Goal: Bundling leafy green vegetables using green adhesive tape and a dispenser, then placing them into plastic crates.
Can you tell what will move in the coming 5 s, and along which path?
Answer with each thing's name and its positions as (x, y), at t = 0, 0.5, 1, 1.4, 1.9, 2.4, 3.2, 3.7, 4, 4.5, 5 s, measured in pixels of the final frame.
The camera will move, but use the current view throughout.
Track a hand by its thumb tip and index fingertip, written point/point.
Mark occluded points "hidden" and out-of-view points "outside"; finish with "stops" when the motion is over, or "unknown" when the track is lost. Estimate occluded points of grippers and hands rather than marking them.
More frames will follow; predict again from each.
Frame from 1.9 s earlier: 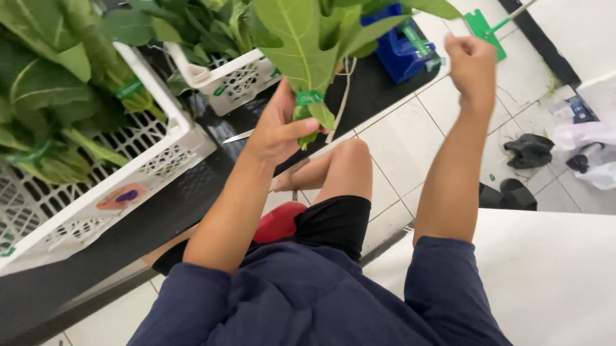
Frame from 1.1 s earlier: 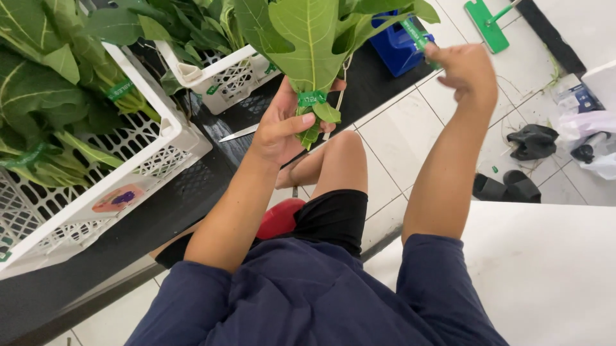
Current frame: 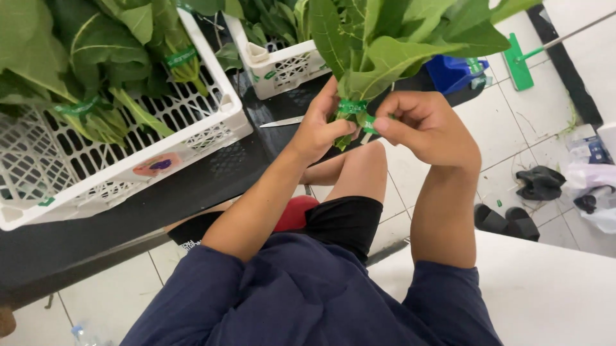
bunch of broad green leaves: (375, 53) (387, 55) (392, 57) (349, 39) (182, 6) (137, 29) (119, 22) stops
strip of green printed tape: (368, 123) (348, 114) (346, 118) (331, 121) (175, 92) (174, 95) stops
left hand: (355, 124)/(356, 72) (356, 116)/(349, 66) (347, 116)/(350, 77) (319, 138)/(318, 88) (99, 141)/(103, 116) (89, 152)/(84, 166) (118, 141)/(112, 149) (198, 79)/(178, 48) (176, 60)/(146, 53) (187, 57)/(183, 59) (243, 70)/(230, 58)
right hand: (374, 123)/(376, 130) (358, 113)/(370, 123) (354, 129)/(367, 95) (311, 110)/(318, 61) (122, 91)/(130, 24) (135, 86)/(147, 72) (333, 54)/(343, 34) (457, 90)/(467, 79) (487, 103)/(494, 93) (527, 110)/(530, 97) (577, 95)/(575, 80)

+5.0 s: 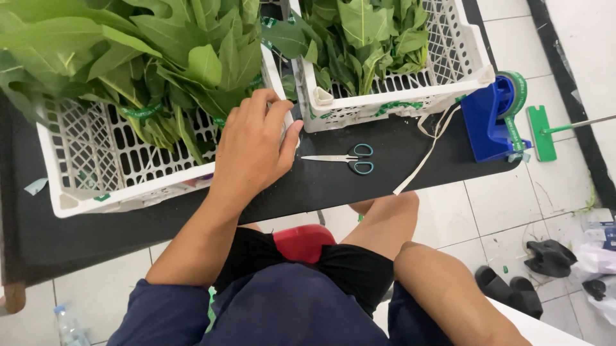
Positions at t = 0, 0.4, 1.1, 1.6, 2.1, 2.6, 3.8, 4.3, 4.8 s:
bunch of lobed green leaves: (366, 34) (366, 34) (366, 34) (366, 34) (370, 4) (354, 4) (409, 160) (426, 134) (424, 123)
left hand: (298, 124)/(288, 109) (297, 120)/(287, 106) (286, 126)/(279, 110) (287, 124)/(282, 108) (293, 129)/(285, 112) (294, 137)/(286, 119) (432, 223)/(416, 185) (419, 170)/(413, 151) (446, 182)/(428, 153)
right hand: (603, 194)/(604, 182) (614, 161)/(610, 148) outside (395, 35)/(420, 36) (399, 31)/(409, 40) (338, 69)/(384, 56) (437, 242)/(447, 189) (450, 210)/(464, 185) (569, 190)/(557, 177)

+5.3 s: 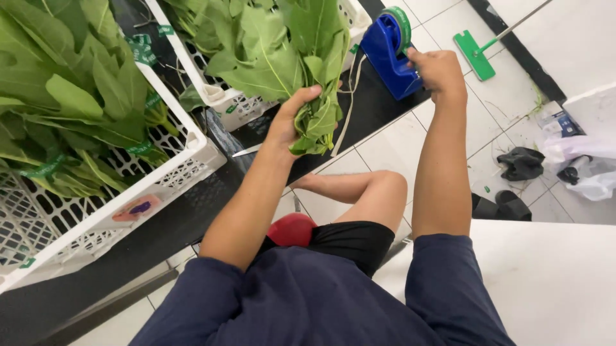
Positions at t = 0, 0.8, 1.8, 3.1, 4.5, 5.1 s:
bunch of lobed green leaves: (294, 62) (293, 59) (311, 70) (311, 70) (298, 63) (304, 63)
strip of green printed tape: (414, 60) (426, 79) (350, 122) (330, 116) (316, 108) (340, 110)
left hand: (319, 86)/(336, 86) (265, 70)/(333, 76) (333, 97)/(329, 89) (325, 115)/(323, 105) (304, 99)/(312, 107) (337, 102)/(327, 88)
right hand: (408, 47)/(410, 68) (433, 89)/(429, 111) (360, 123)/(391, 139) (372, 134)/(378, 145) (336, 113)/(349, 107) (339, 123)/(344, 126)

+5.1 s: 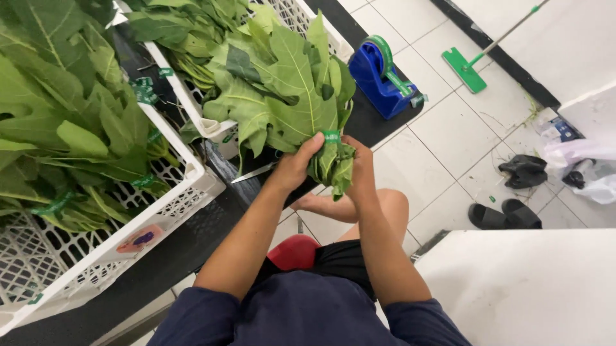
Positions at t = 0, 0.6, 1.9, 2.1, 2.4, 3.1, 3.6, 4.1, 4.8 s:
bunch of lobed green leaves: (294, 96) (290, 59) (290, 91) (285, 92) (295, 96) (300, 81) (293, 64) (297, 62) (298, 70)
strip of green printed tape: (330, 136) hidden hidden (241, 99) (244, 104) (241, 101) (237, 104) hidden hidden
strip of green printed tape: hidden (389, 71) (407, 100) (405, 101) (397, 109) (360, 97) (234, 85) (244, 100) (265, 125)
left hand: (325, 130)/(316, 117) (266, 113)/(235, 103) (256, 134)/(234, 83) (258, 127)/(232, 96) (249, 137)/(239, 109) (250, 132)/(231, 104) (251, 132)/(219, 98) (252, 133)/(231, 91) (250, 119)/(239, 98)
right hand: (331, 148)/(336, 151) (390, 73)/(398, 89) (413, 113)/(423, 134) (405, 112)/(416, 135) (399, 116)/(412, 136) (372, 92)/(389, 118) (251, 78)/(269, 98) (250, 99)/(266, 114) (288, 148)/(283, 141)

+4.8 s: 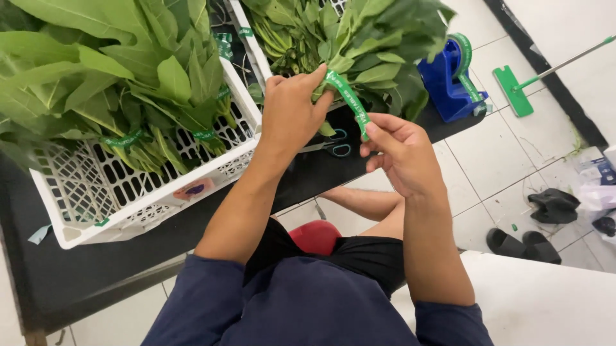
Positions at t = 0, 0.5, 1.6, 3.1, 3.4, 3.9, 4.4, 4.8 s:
bunch of lobed green leaves: (375, 53) (371, 59) (394, 53) (49, 122) stops
bunch of thin-stemmed greens: (289, 34) (289, 34) (289, 34) (289, 34) (289, 34) outside outside outside
left hand: (333, 89)/(327, 66) (324, 92)/(326, 76) (328, 110)/(341, 117) (74, 195)/(79, 183) (131, 165)/(120, 185) (259, 63)/(286, 54) (266, 48)/(277, 53) (267, 54)/(271, 62)
right hand: (369, 125)/(361, 118) (364, 128)/(371, 119) (365, 103)/(368, 86) (188, 117)/(161, 120) (297, 43)/(313, 29) (312, 11)/(309, 2) outside (268, 46)/(307, 52)

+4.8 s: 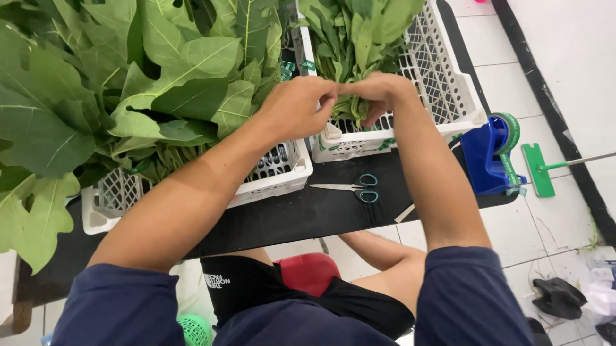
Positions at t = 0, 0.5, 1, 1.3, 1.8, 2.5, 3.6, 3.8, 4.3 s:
bunch of thin-stemmed greens: (371, 43) (413, 38) (428, 128) (448, 134) (452, 144) (444, 141) (437, 136) stops
strip of green printed tape: hidden hidden hidden hidden (524, 164) (506, 196) (449, 191) (436, 188) (438, 186)
left hand: (329, 102)/(331, 109) (356, 100)/(342, 113) (462, 163)/(455, 149) (468, 151)/(459, 164) (462, 169)/(459, 167) (451, 162)/(461, 173) (461, 165)/(442, 153) (452, 166)/(445, 153) (446, 161)/(459, 165)
right hand: (330, 91)/(361, 101) (404, 67)/(408, 57) (409, 187)/(440, 148) (535, 172)/(538, 173) (531, 164)/(523, 183) (503, 202)/(503, 218) (435, 189)/(462, 203) (467, 185)/(471, 185) (449, 188)/(452, 184)

